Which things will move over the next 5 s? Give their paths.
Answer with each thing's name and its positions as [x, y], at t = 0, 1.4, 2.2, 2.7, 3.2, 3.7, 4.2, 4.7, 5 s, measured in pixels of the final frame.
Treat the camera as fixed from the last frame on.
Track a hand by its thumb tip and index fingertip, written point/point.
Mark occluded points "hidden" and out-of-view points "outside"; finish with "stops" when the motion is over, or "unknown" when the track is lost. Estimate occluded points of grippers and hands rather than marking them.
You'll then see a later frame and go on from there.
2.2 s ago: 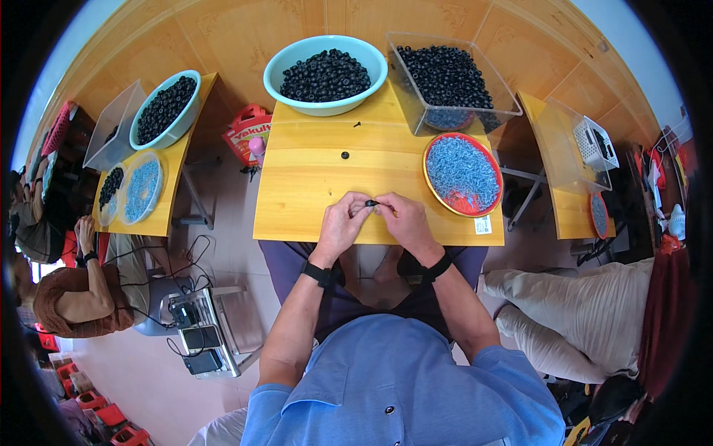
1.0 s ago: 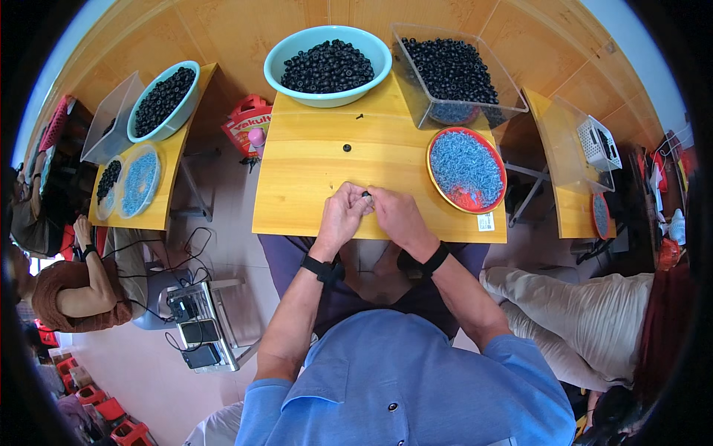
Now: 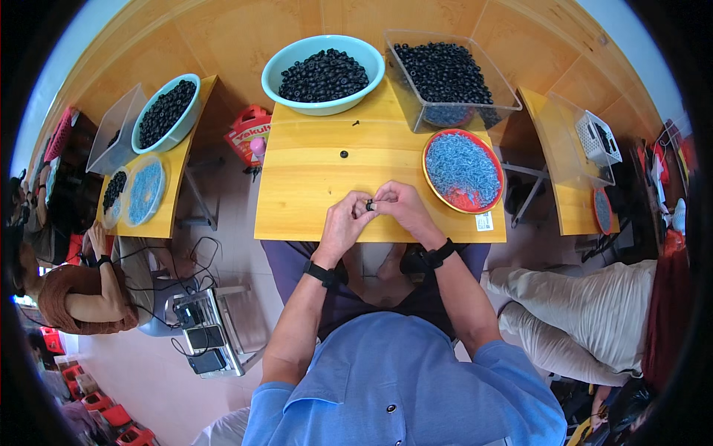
left hand: [376, 211]/[368, 198] [373, 215]/[367, 205] [371, 212]/[365, 204] [373, 212]/[365, 203] [372, 205]/[363, 191] [362, 209]/[354, 217] [353, 200]/[343, 200] [336, 185]/[312, 161] [336, 177]/[313, 156]
right hand: [374, 205]/[375, 199] [373, 208]/[376, 207] [372, 207]/[374, 206] [372, 206]/[374, 203] [377, 112]/[379, 99] [382, 211]/[382, 203] [382, 204]/[392, 207] [383, 201]/[390, 200] [383, 197]/[392, 198]

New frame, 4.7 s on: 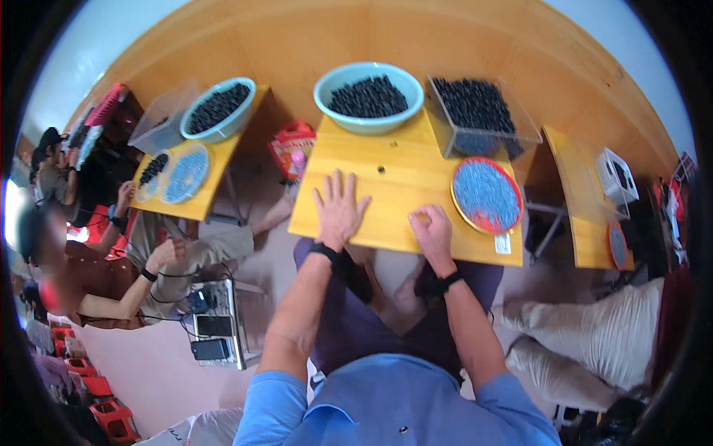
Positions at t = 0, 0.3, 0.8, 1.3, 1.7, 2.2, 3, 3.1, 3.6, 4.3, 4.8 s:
right hand: [411, 216]/[418, 216] [412, 211]/[420, 214] [408, 215]/[418, 226] [401, 215]/[411, 225] [403, 213]/[414, 222] [402, 218]/[411, 228] [401, 217]/[407, 222] [402, 219]/[408, 222] [471, 143]/[476, 133] [457, 137]/[459, 132] [469, 229]/[470, 222]

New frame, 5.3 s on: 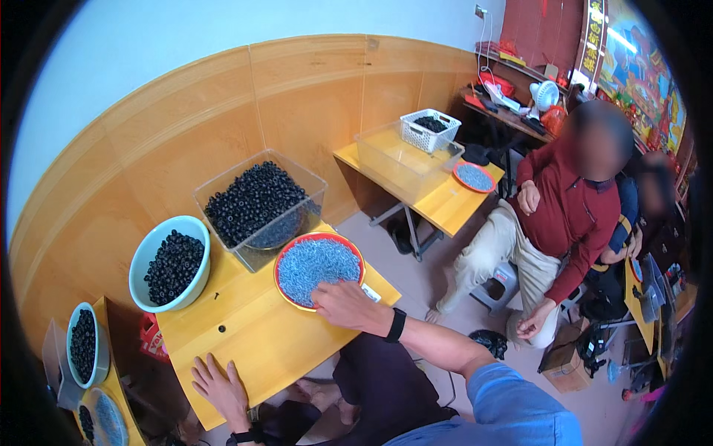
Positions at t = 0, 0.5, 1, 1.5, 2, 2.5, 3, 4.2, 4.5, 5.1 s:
handful of black plastic parts: hidden hidden hidden hidden hidden [262, 206] [253, 208] [230, 338] [237, 340] [238, 339]
left hand: [229, 367]/[207, 358] [233, 367]/[210, 358] [231, 369]/[207, 360] [234, 368]/[210, 360] [238, 364]/[214, 356] [237, 360]/[213, 354] [238, 361]/[214, 354] [264, 344]/[218, 325] stops
right hand: [325, 303]/[322, 299] [268, 209]/[272, 186] [255, 241]/[265, 238] [256, 236]/[259, 231] [255, 225]/[260, 221] [253, 209]/[254, 205] [245, 210]/[245, 201] [238, 341]/[231, 332] [238, 343]/[226, 328] [292, 338]/[294, 334]

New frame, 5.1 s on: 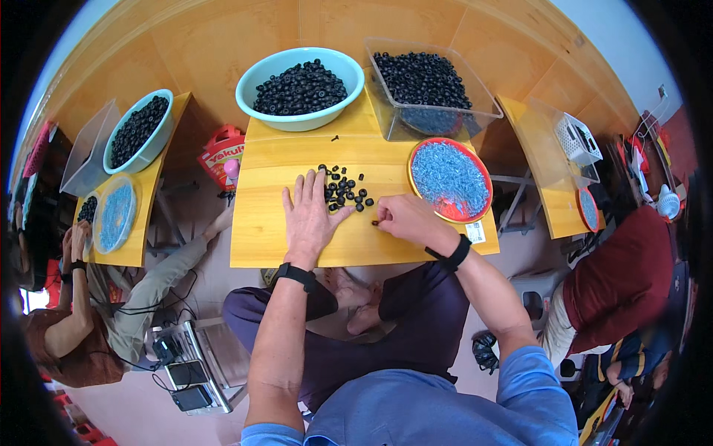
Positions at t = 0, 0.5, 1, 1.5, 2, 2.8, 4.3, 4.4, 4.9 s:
black plastic wheel: hidden [371, 211] [371, 211] [371, 210] [378, 223] [366, 234] [362, 232] stops
left hand: [351, 210]/[319, 171] [294, 186]/[286, 177] [350, 219]/[331, 175] [319, 194]/[309, 181] [352, 219]/[350, 210] [365, 242]/[362, 232] [362, 240]/[358, 231] stops
right hand: [385, 223]/[387, 221] [392, 222]/[395, 218] [390, 214]/[388, 205] [373, 215]/[377, 205] [379, 231]/[382, 218] [376, 238]/[376, 230] [433, 213]/[431, 208] [461, 203]/[458, 198] [466, 199]/[461, 196]

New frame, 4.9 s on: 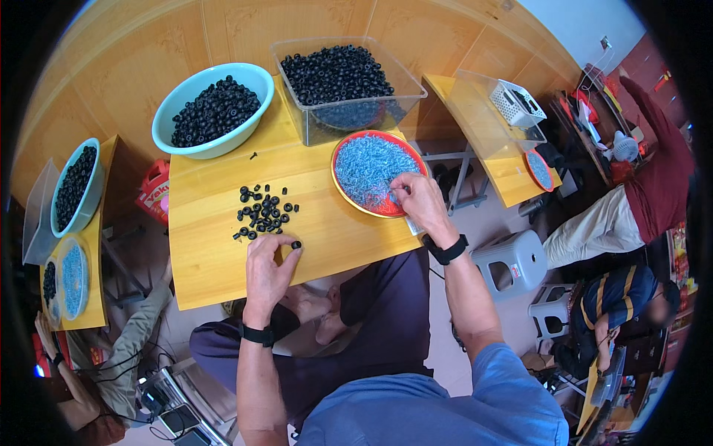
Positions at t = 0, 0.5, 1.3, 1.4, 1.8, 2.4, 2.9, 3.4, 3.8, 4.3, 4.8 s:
black plastic wheel: [296, 244] [296, 244] [295, 244] [296, 245] [295, 245] [295, 243] [296, 240] [311, 238] [314, 237] [311, 235] [292, 240]
tiny blue spring: hidden hidden [389, 182] [389, 182] [380, 188] [304, 237] hidden hidden hidden hidden hidden
left hand: [297, 252]/[290, 243] [297, 252]/[290, 244] [296, 252]/[290, 243] [297, 252]/[291, 244] [296, 251]/[290, 244] [298, 248]/[293, 240] [298, 247]/[291, 237] [312, 246]/[304, 236] [311, 246]/[306, 236] [311, 245]/[309, 236] [295, 247]/[289, 237]
right hand: [400, 189]/[395, 186] [403, 196]/[397, 192] [396, 186]/[390, 182] [396, 186]/[389, 179] [387, 194]/[381, 185] [312, 241]/[307, 231] [305, 245]/[298, 234] [318, 237]/[307, 230] [319, 238]/[308, 230] [317, 240]/[314, 232] [309, 236]/[309, 231]

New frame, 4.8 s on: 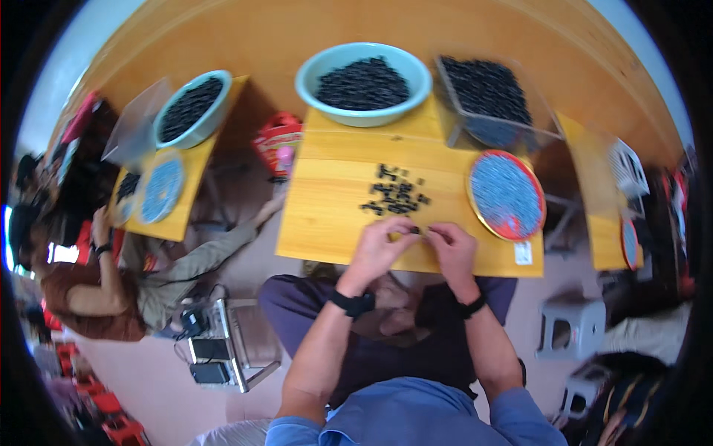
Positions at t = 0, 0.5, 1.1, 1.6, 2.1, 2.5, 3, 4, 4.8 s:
black plastic wheel: [414, 230] [416, 234] [418, 232] [420, 231] [419, 229] [417, 230] [419, 230] [418, 233] [391, 217]
small black plastic sleeve: [427, 201] [427, 201] [427, 201] [427, 201] [434, 207] [430, 221] [426, 230] hidden hidden
left hand: [416, 237]/[413, 226] [415, 240]/[412, 231] [417, 240]/[416, 228] [420, 238]/[418, 227] [418, 236]/[415, 225] [416, 237]/[415, 226] [417, 237]/[415, 226] [417, 239]/[414, 230] [391, 220]/[389, 215]
right hand: [430, 232]/[431, 228] [430, 235]/[430, 233] [428, 235]/[427, 228] [441, 223]/[439, 218] [441, 207]/[437, 203] [436, 224]/[435, 217] [431, 234]/[430, 226] [429, 234]/[426, 228] [403, 227]/[407, 228]

